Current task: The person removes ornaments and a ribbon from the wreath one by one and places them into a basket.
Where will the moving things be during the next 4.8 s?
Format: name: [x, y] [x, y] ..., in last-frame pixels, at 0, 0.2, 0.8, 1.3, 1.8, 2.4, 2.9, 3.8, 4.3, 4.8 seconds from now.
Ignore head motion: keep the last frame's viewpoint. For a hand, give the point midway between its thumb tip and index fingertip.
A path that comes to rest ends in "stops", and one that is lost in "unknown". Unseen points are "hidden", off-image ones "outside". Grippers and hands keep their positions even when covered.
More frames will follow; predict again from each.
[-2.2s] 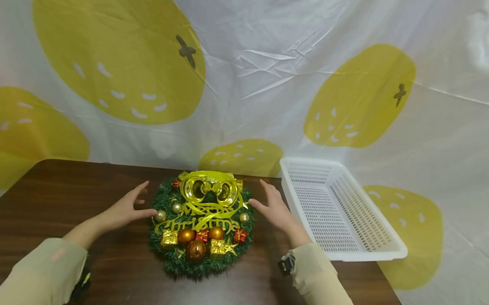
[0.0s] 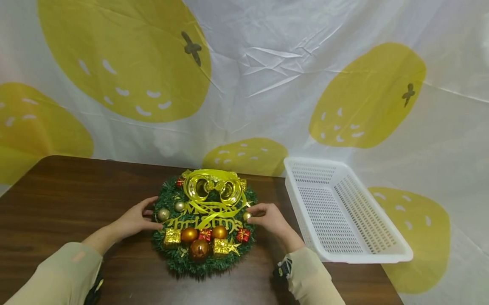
small gold ball ornament: [247, 217] [248, 216] [252, 210] [255, 203] [259, 195] [275, 183] [292, 175] [322, 180] [325, 193] hidden
right hand: [248, 212] [249, 210] [254, 205] [257, 198] [262, 190] [277, 179] [291, 172] [321, 175] [323, 191] [325, 188]

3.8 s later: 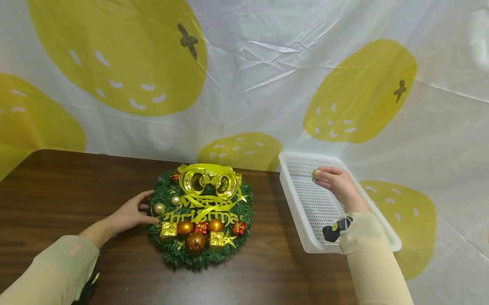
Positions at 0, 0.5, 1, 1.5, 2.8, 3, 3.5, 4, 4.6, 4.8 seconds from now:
small gold ball ornament: [316, 175] [319, 187] hidden hidden hidden [308, 217] stops
right hand: [315, 170] [317, 186] [319, 183] [302, 170] [254, 191] [249, 194] [239, 201] [229, 207] [220, 214] [218, 217]

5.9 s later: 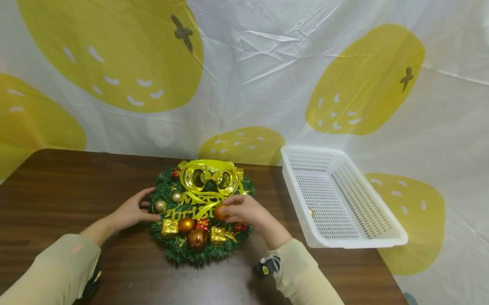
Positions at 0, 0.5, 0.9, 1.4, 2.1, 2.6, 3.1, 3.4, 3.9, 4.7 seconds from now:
orange ball ornament: [222, 212] [227, 203] [230, 200] [241, 188] [263, 167] [280, 158] [296, 155] [309, 155] [326, 162] [323, 176]
right hand: [225, 205] [230, 196] [232, 192] [242, 182] [265, 161] [281, 153] [297, 150] [308, 149] [323, 156] [320, 170]

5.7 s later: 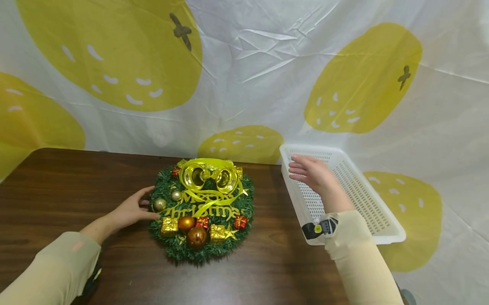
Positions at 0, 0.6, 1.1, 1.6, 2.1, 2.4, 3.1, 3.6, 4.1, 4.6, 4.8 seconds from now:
large shiny bronze ball ornament: [196, 237] [196, 237] [196, 237] [196, 237] [196, 237] [196, 237] [197, 237] [198, 234] [204, 220] [216, 204] [221, 199]
right hand: [292, 157] [271, 164] [253, 173] [232, 191] [215, 210] [209, 217] [201, 232] [201, 231] [207, 217] [218, 199] [222, 195]

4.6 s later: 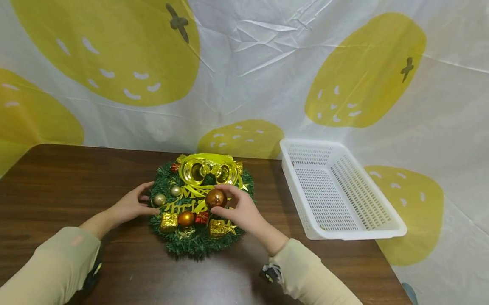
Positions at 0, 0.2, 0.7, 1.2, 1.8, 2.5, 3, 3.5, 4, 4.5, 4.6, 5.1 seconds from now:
large shiny bronze ball ornament: [216, 200] [221, 195] [232, 183] [245, 173] [273, 158] [310, 146] [322, 154] [323, 161] [320, 173] [318, 179] [318, 180] [308, 193]
right hand: [217, 195] [222, 191] [233, 180] [245, 170] [273, 155] [306, 143] [319, 151] [319, 159] [318, 171] [317, 178] [317, 178] [317, 172]

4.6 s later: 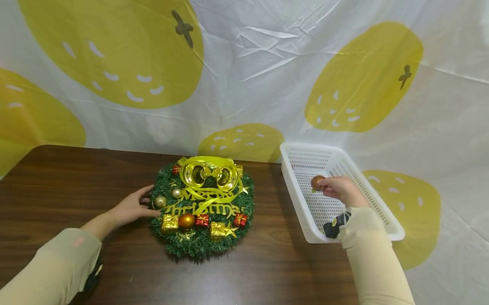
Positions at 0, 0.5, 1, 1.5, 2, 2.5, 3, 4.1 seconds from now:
large shiny bronze ball ornament: [318, 183] [308, 196] stops
right hand: [316, 182] [317, 176] [297, 162] [269, 164] [246, 171] [225, 181] [207, 192] [189, 209]

